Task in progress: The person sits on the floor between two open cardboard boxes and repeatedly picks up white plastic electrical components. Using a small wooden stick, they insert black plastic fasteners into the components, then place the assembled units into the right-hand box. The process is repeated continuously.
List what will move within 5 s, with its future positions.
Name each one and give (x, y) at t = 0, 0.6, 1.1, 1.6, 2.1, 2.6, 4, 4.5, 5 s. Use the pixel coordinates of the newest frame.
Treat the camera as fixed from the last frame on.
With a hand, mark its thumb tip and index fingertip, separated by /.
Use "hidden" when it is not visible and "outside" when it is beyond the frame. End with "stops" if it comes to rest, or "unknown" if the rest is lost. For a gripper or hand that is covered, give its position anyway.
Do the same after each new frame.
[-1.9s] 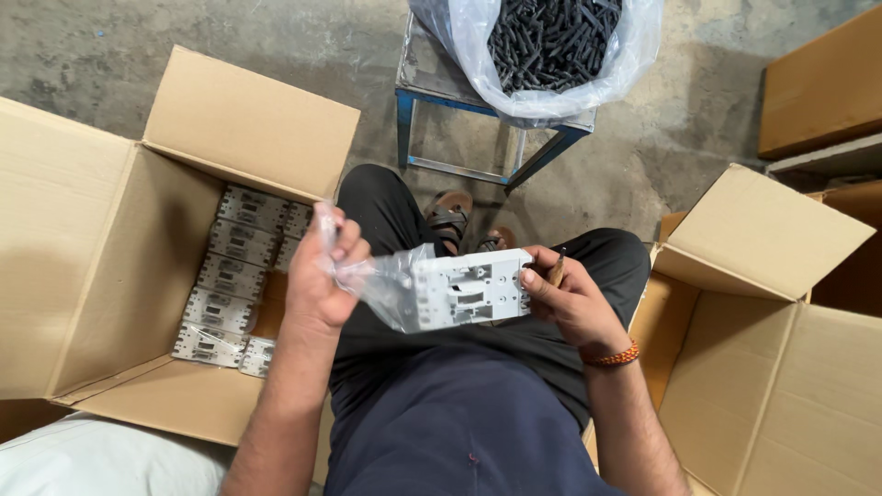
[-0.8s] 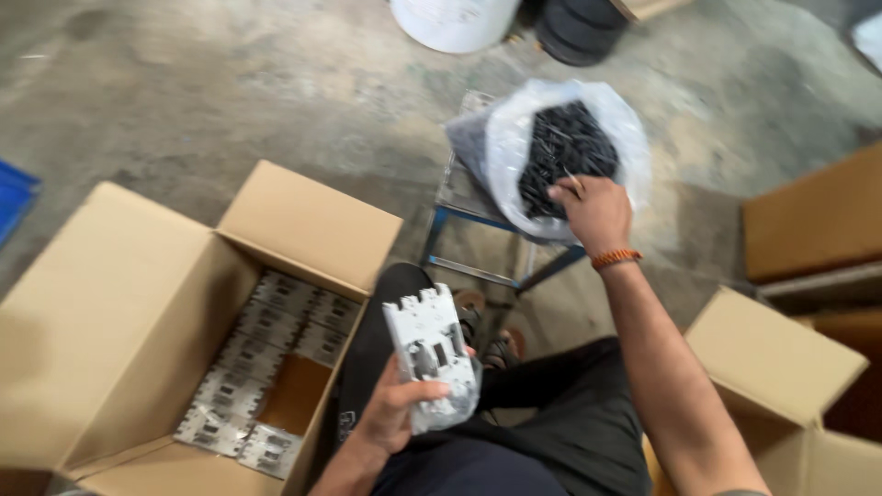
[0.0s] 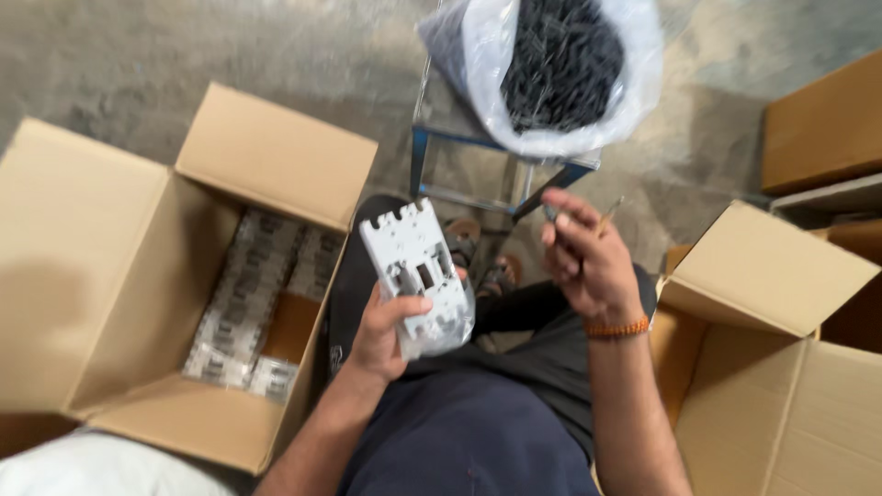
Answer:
white plastic electrical component: (416, 273) (431, 275) (435, 278) (437, 285) (422, 280) (427, 286) (504, 333) (504, 319) (509, 307)
small clear plastic bag: (438, 328) (453, 331) (453, 338) (450, 337) (446, 327) (449, 327) (451, 365) (443, 298) (464, 307)
small wooden stick tool: (604, 220) (550, 295) (526, 328) (521, 302) (485, 310) (489, 311) (570, 309) (541, 323) hidden
black plastic fastener: (550, 212) (489, 287) (476, 298) (467, 304) (457, 297) (460, 299) hidden hidden hidden
left hand: (421, 307)/(440, 262) (441, 324)/(459, 268) (445, 329)/(459, 269) (447, 331)/(452, 265) (439, 323)/(438, 259) (446, 326)/(434, 261) (454, 336)/(466, 293) (396, 266)/(411, 244) (420, 273)/(420, 249)
right hand: (561, 223)/(549, 201) (497, 297)/(491, 273) (490, 312)/(492, 299) (480, 306)/(494, 296) (498, 332)/(493, 303) (498, 327)/(493, 305) (535, 342)/(523, 297) (517, 341)/(513, 277) (522, 334)/(513, 307)

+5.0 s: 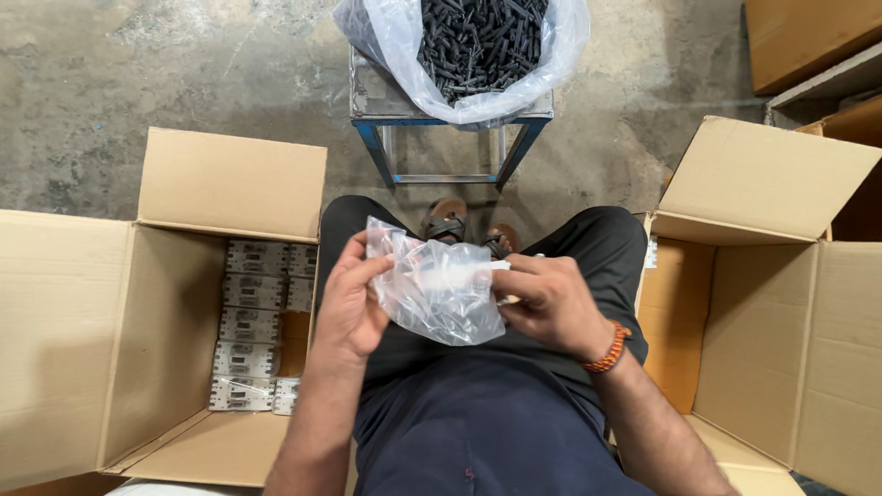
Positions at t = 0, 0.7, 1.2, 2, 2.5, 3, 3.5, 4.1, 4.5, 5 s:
white plastic electrical component: (475, 278) (485, 280) (515, 277) (497, 259) (506, 265) (517, 285) (473, 324) (637, 269) (634, 296) (621, 276)
small clear plastic bag: (434, 287) (449, 292) (429, 244) (404, 223) (499, 257) (517, 280) (471, 327) (642, 268) (636, 296) (622, 277)
small wooden stick tool: hidden hidden hidden (568, 282) (601, 288) hidden hidden hidden (646, 312) (646, 307)
left hand: (387, 261)/(384, 237) (445, 259)/(434, 258) (424, 238)/(422, 228) (464, 248)/(459, 247) (474, 254)/(474, 252) (498, 287)/(495, 280) (452, 299)/(451, 277) (454, 296)/(459, 293) (424, 299)/(430, 297) (289, 287)/(291, 280)
right hand: (495, 304)/(477, 278) (508, 305)/(488, 286) (535, 288)/(548, 249) (525, 278)/(537, 244) (553, 279)/(559, 243) (508, 290)/(505, 269) (464, 293)/(454, 272) (627, 269)/(628, 288) (640, 291)/(629, 296) (608, 257)/(587, 251)

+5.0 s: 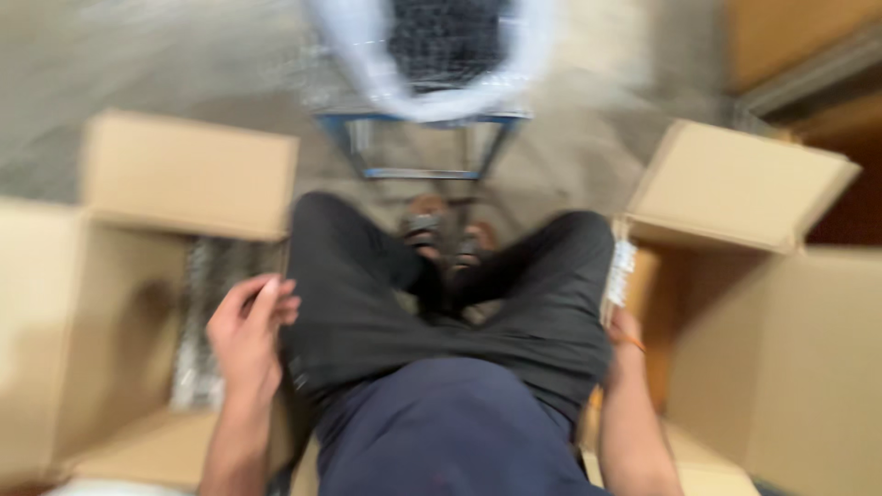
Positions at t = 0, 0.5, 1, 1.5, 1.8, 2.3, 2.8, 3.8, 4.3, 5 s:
white plastic electrical component: (261, 398) (261, 398) (246, 390) (103, 303) (306, 296) (350, 288) (348, 284) (407, 285) (351, 290) (269, 324)
small clear plastic bag: (261, 398) (261, 398) (246, 390) (113, 299) (315, 295) (369, 286) (361, 285) (330, 271) (269, 297) (240, 287)
small wooden stick tool: (637, 326) (638, 321) (637, 258) (519, 257) (427, 255) (525, 263) (499, 306) (518, 281) (483, 282) (463, 72)
left hand: (272, 290)/(275, 282) (277, 344)/(276, 342) (283, 369)/(279, 365) (166, 293)/(167, 272) (321, 281)/(333, 257) (357, 290)/(354, 261) (358, 286)/(349, 254) (280, 252)/(305, 239) (306, 296)/(319, 252) (294, 291)/(354, 257)
right hand: (601, 272)/(581, 265) (651, 260)/(647, 253) (628, 246)/(619, 248) (473, 248)/(466, 250) (420, 287)/(406, 269) (493, 260)/(485, 253) (466, 317)/(454, 304) (473, 295)/(471, 273) (448, 291)/(442, 282) (444, 86)/(451, 77)

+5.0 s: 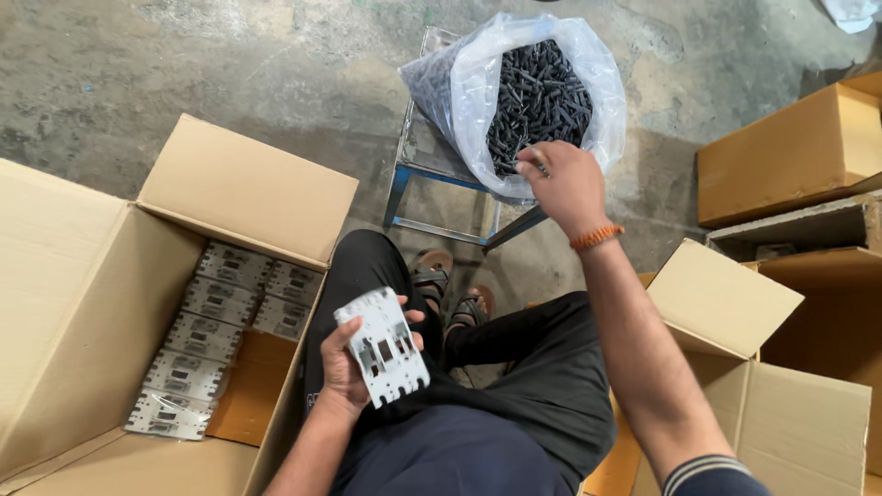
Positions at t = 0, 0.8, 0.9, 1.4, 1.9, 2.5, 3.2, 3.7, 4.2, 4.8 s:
white plastic electrical component: (383, 346) (398, 344) (398, 337) (411, 340) (414, 341) (413, 339) (477, 385) (438, 338) (474, 328) (493, 345)
small clear plastic bag: (361, 306) (372, 304) (371, 298) (382, 304) (394, 315) (390, 319) (471, 399) (408, 307) (433, 295) (396, 313)
small wooden stick tool: (537, 160) (571, 193) (568, 244) (482, 365) (488, 358) (472, 365) (484, 360) (492, 356) (533, 356) (535, 347)
black plastic fastener: hidden (528, 194) (501, 250) (447, 355) (448, 363) (452, 357) hidden hidden hidden hidden
left hand: (356, 318)/(405, 295) (372, 308)/(410, 297) (374, 301)/(411, 292) (404, 315)/(423, 289) (418, 330)/(423, 291) (415, 341)/(413, 288) (474, 401)/(493, 340) (426, 331)/(435, 283) (464, 315)/(402, 258) (367, 293)/(375, 267)
right hand: (518, 167)/(524, 161) (532, 192)/(537, 186) (519, 249)/(521, 241) (462, 370)/(461, 355) (456, 363)/(464, 349) (479, 380)/(473, 355) (487, 372)/(484, 388) (483, 370)/(467, 357) (502, 362)/(495, 333) (505, 365)/(509, 326)

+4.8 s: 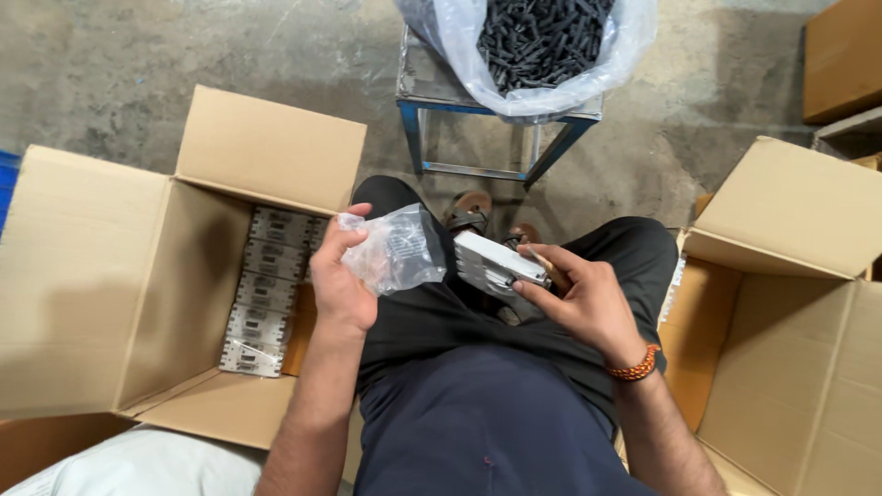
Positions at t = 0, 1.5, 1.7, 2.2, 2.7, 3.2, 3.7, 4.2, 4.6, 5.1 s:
white plastic electrical component: (499, 270) (463, 276) (484, 281) (461, 275) (473, 257) (505, 287) (504, 275) (516, 280) (470, 318) (456, 325)
small clear plastic bag: (395, 249) (401, 228) (385, 229) (364, 221) (412, 236) (477, 253) (510, 268) (518, 264) (477, 307) (462, 330)
small wooden stick tool: (546, 266) (470, 298) (524, 283) (517, 302) (562, 267) (550, 259) (569, 270) (526, 252) (498, 241) (501, 276)
left hand: (359, 234)/(367, 206) (400, 247)/(398, 231) (389, 240)/(390, 221) (408, 224)/(403, 226) (482, 264)/(479, 256) (493, 273)/(500, 276) (475, 261)/(477, 259) (500, 283)/(492, 281) (485, 308)/(466, 262) (450, 301)/(450, 287)
right hand: (513, 289)/(515, 247) (471, 305)/(465, 273) (500, 288)/(506, 247) (499, 313)/(505, 277) (536, 265)/(521, 249) (523, 285)/(521, 257) (551, 274)/(550, 238) (525, 301)/(510, 257) (482, 247)/(474, 266) (470, 303)/(462, 276)

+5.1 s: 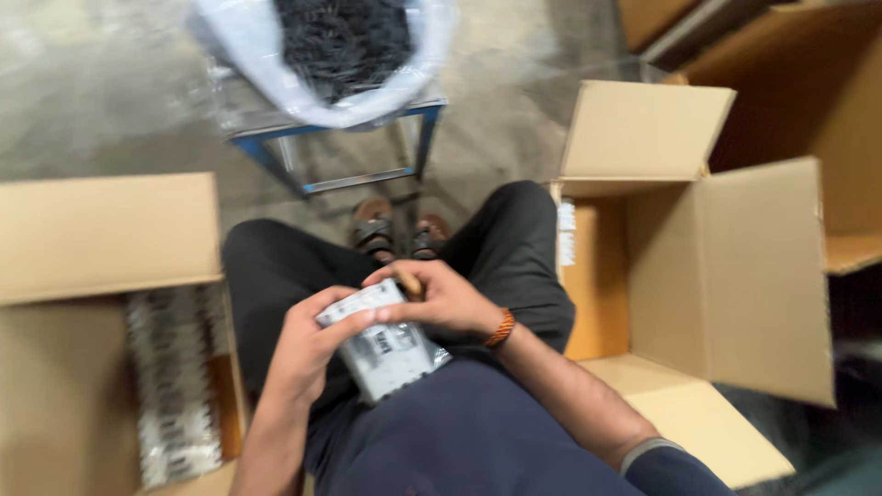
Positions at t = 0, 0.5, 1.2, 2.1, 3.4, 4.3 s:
white plastic electrical component: (379, 342) (504, 276) (563, 274) hidden hidden (527, 286)
white electrical component in clear sleeve: (219, 335) (219, 335) (219, 335) (219, 335) (250, 291) (346, 262)
small clear plastic bag: (386, 344) (504, 276) (563, 274) hidden hidden (527, 286)
small wooden stick tool: (408, 281) (545, 253) hidden (623, 238) hidden (386, 291)
left hand: (368, 319)/(367, 304) (404, 311)/(411, 303) (337, 318)/(343, 311) (233, 340)/(242, 346) (202, 289)/(211, 261) (302, 285)/(302, 263)
right hand: (382, 317)/(370, 292) (523, 262)/(528, 267) (565, 266)/(557, 274) (581, 217)/(575, 214) (342, 284)/(332, 270) (354, 308)/(354, 300)

